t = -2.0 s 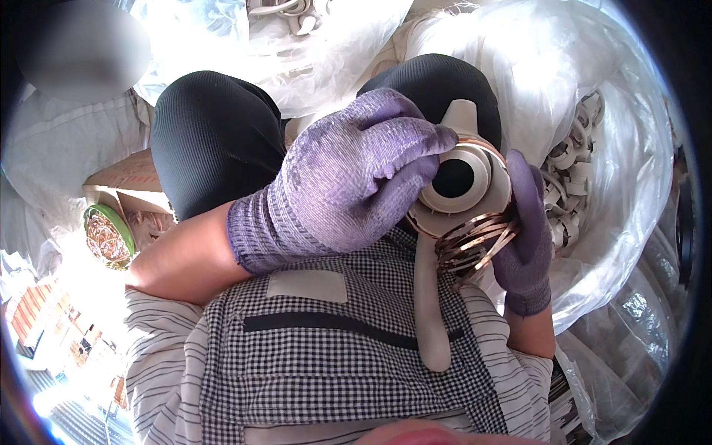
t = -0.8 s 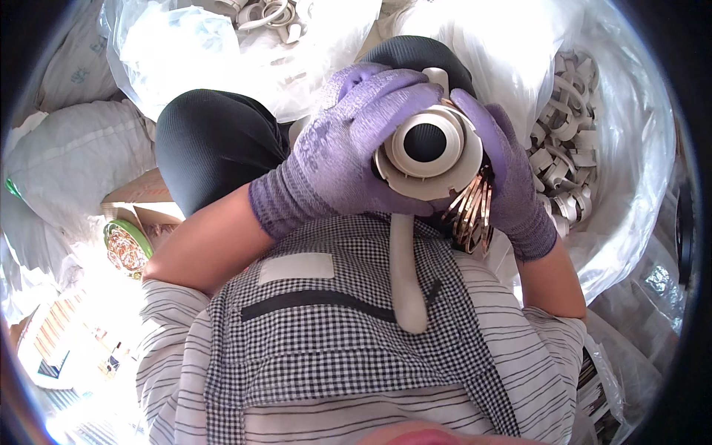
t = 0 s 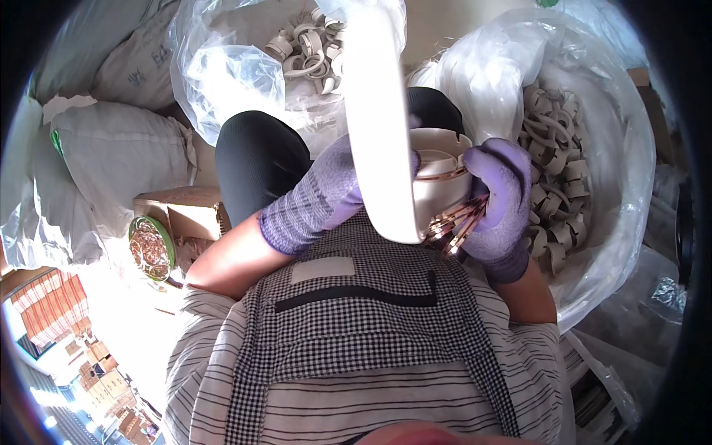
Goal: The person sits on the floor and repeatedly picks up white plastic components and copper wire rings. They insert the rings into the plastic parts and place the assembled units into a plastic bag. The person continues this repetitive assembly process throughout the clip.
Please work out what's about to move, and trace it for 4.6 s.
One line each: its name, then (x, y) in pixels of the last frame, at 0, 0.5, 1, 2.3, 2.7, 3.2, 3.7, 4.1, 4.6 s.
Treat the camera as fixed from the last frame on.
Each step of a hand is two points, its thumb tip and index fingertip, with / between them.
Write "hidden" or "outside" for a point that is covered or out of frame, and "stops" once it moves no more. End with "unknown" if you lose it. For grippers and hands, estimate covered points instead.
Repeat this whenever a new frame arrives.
white plastic jug top with handle: (425, 180) (412, 166) (315, 36) hidden hidden hidden hidden hidden hidden
bunch of copper rings: (456, 222) (442, 216) (515, 202) (480, 175) (479, 190) (563, 226) (503, 224) (473, 198) (501, 194)
thin copper ring: hidden hidden hidden hidden (458, 152) (457, 162) (443, 167) (447, 156) (447, 160)
left hand: (417, 167)/(418, 129) (395, 179)/(386, 134) (297, 43)/(301, 51) (429, 194)/(425, 128) (423, 162)/(428, 153) (417, 161)/(424, 155) (414, 157)/(416, 149) (419, 147)/(431, 115) (416, 152)/(430, 123)
right hand: (437, 193)/(467, 144) (437, 180)/(440, 146) (521, 185)/(524, 176) (480, 142)/(480, 117) (487, 146)/(477, 111) (599, 178)/(588, 143) (480, 166)/(481, 145) (469, 147)/(473, 122) (459, 167)/(462, 132)

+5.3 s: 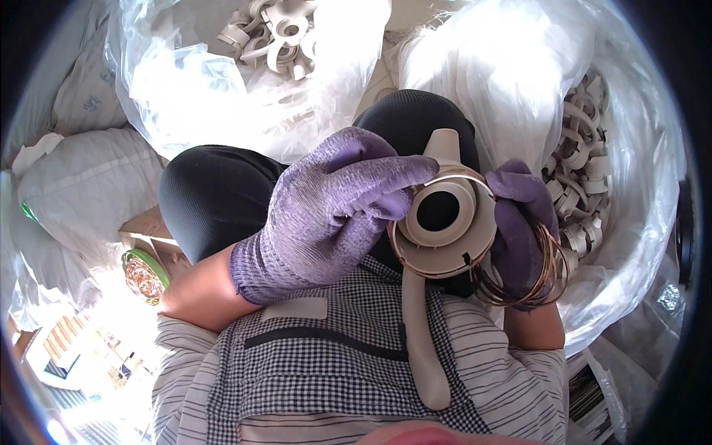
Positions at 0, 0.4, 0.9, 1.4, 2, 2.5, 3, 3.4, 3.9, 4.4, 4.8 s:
white plastic jug top with handle: (442, 222) (441, 222) (438, 216) (433, 210) (415, 194) (392, 269) (412, 239) (435, 250) (431, 264) (474, 231) (503, 268)
bunch of copper rings: (523, 265) (519, 275) (488, 260) (487, 261) (469, 255) (451, 317) (455, 278) (460, 276) (464, 288) (462, 262) (492, 283)
thin copper ring: (443, 222) (442, 222) (438, 213) (435, 205) (416, 192) (409, 262) (445, 243) (452, 243) (450, 251) (474, 204) (518, 246)
left hand: (405, 209)/(422, 167) (403, 206)/(419, 170) (403, 258)/(429, 164) (397, 242)/(417, 158) (411, 248)/(424, 132) (368, 313)/(401, 172) (425, 286)/(429, 183) (382, 299)/(414, 283) (404, 292)/(407, 275) (421, 298)/(412, 255) (436, 318)/(436, 313)
right hand: (484, 210)/(484, 187) (486, 208)/(478, 178) (441, 261)/(464, 173) (429, 252)/(465, 144) (417, 237)/(457, 131) (428, 264)/(472, 259) (419, 244)/(469, 227) (443, 241)/(501, 227) (440, 250)/(506, 242) (491, 215)/(523, 168) (532, 216)/(556, 181)

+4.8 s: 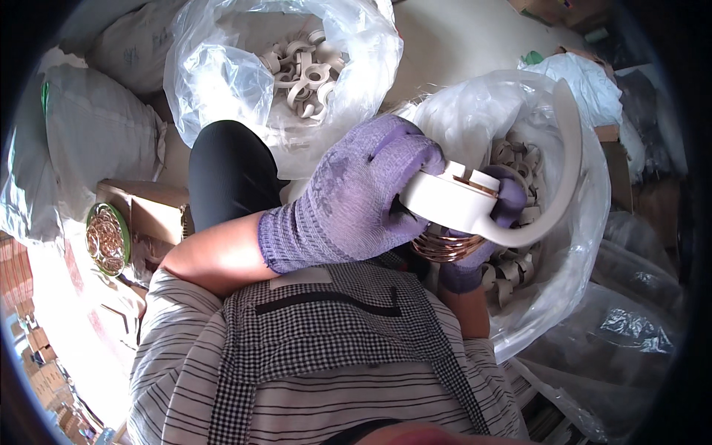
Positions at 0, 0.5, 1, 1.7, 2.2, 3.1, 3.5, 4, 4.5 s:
white plastic jug top with handle: (456, 200) (460, 194) (353, 82) hidden hidden hidden hidden hidden hidden
white plastic jug top with handle: hidden hidden hidden hidden (538, 178) (408, 184) stops
bunch of copper rings: (447, 243) (448, 246) (458, 246) (457, 240) (530, 253) (437, 218) (437, 238) (506, 251) (465, 255)
thin copper ring: hidden hidden hidden hidden hidden hidden (430, 204) (424, 197) (421, 190)
left hand: (424, 213)/(434, 162) (424, 219)/(418, 164) (329, 83)/(338, 83) (310, 76)/(318, 74) (374, 146)/(372, 100) (406, 203)/(416, 183) (403, 187)/(405, 180) (395, 173)/(404, 173) (385, 165)/(399, 165)
right hand: (470, 189)/(483, 174) (448, 179)/(434, 160) (447, 197)/(443, 184) (465, 232)/(465, 210) (505, 225)/(514, 204) (444, 175)/(441, 155) (446, 201)/(459, 171) (527, 222)/(521, 193) (460, 204)/(442, 213)

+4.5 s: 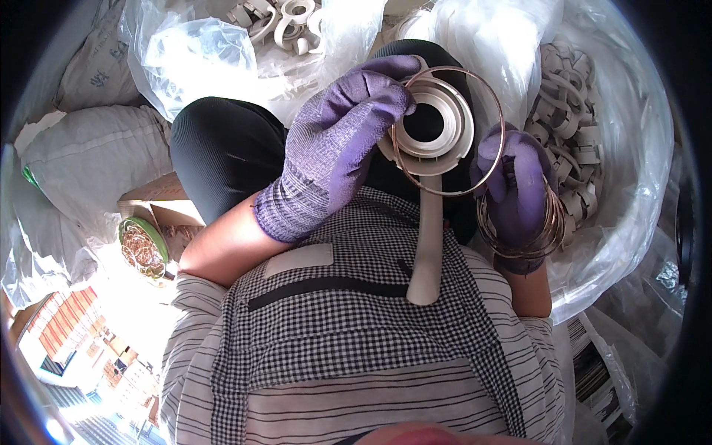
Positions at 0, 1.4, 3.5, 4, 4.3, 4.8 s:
white plastic jug top with handle: (426, 128) (430, 135) (441, 130) (432, 121) (424, 132) (426, 135)
bunch of copper rings: (520, 220) (472, 200) (484, 181) (470, 175) (466, 183) (497, 182)
thin copper ring: (448, 131) (431, 134) (442, 125) (433, 117) (426, 129) (428, 130)
left hand: (388, 104)/(409, 98) (399, 115)/(408, 83) (413, 168)/(416, 76) (414, 163)/(409, 73) (418, 182)/(426, 79) (418, 171)/(421, 89)
right hand: (509, 145)/(486, 156) (433, 178)/(467, 97) (431, 174)/(452, 90) (422, 163)/(461, 76) (422, 171)/(457, 84) (464, 122)/(459, 87)

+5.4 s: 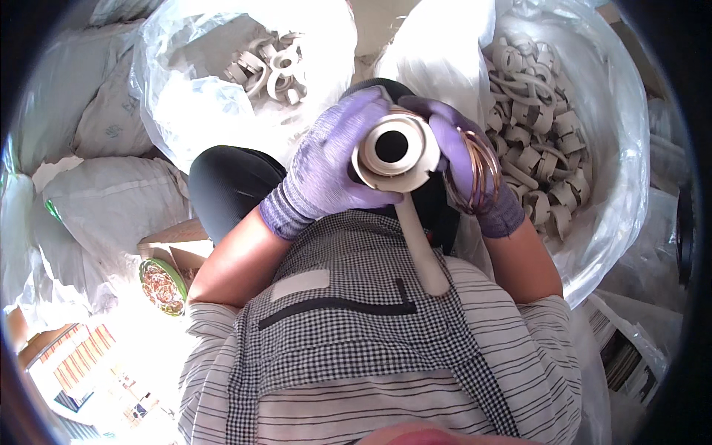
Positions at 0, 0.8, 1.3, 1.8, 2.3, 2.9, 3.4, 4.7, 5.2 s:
white plastic jug top with handle: (395, 152) (401, 111) (239, 66) (262, 61) hidden hidden hidden hidden hidden
white plastic jug top with handle: hidden hidden hidden hidden (503, 103) (438, 121) (412, 128) (384, 146) (398, 142)
bunch of copper rings: (474, 172) (516, 165) (512, 201) (524, 197) (551, 187) (562, 211) (588, 216) (525, 197) (492, 212)
thin copper ring: (397, 147) (403, 111) (242, 64) hidden hidden hidden hidden hidden hidden
thin copper ring: hidden hidden hidden hidden hidden hidden hidden (402, 154) (425, 160)
left hand: (394, 194)/(391, 107) (345, 125)/(357, 68) (225, 58)/(223, 57) (251, 66)/(258, 59) (319, 93)/(306, 52) (437, 160)/(423, 87) (403, 173)/(395, 122) (351, 153)/(366, 147) (380, 163)/(394, 158)
right hand: (422, 136)/(413, 111) (470, 98)/(443, 59) (513, 186)/(513, 177) (511, 178)/(515, 174) (545, 186)/(548, 149) (595, 139)/(567, 112) (572, 118)/(542, 79) (492, 139)/(482, 116) (451, 153)/(448, 139)

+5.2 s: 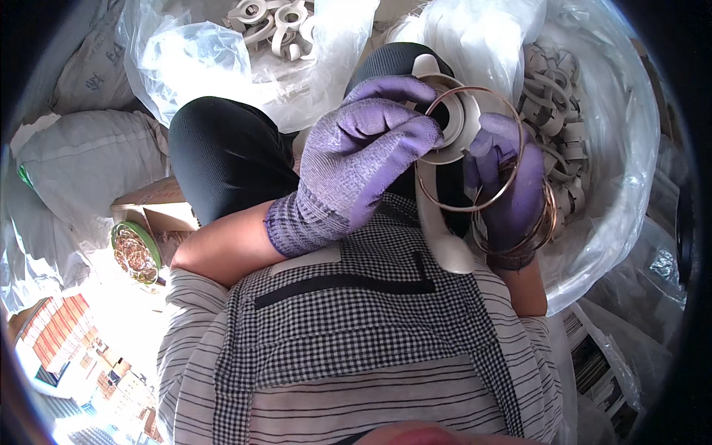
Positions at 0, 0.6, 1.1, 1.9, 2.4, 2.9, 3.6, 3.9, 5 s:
white plastic jug top with handle: (443, 122) (448, 127) (440, 129) (438, 130) (432, 127) (431, 125) (429, 123) (428, 122) (422, 128)
bunch of copper rings: (515, 214) (503, 221) (477, 155) (475, 159) (471, 166) (471, 166) (475, 158) (485, 161) (454, 195)
thin copper ring: (469, 149) (438, 150) (442, 123) (438, 128) (432, 126) (432, 127) (431, 122) (430, 121) (423, 128)
left hand: (420, 142)/(432, 138) (434, 128)/(443, 65) (412, 124)/(431, 71) (418, 100)/(425, 75) (416, 106)/(420, 82) (408, 102)/(405, 79) (391, 90)/(404, 71) (385, 95)/(403, 71) (381, 117)/(405, 78)
right hand: (485, 143)/(480, 127) (464, 173)/(483, 163) (480, 99)/(474, 79) (480, 118)/(473, 94) (463, 117)/(468, 90) (465, 119)/(475, 86) (471, 103)/(470, 83) (472, 96)/(463, 81) (429, 174)/(460, 97)

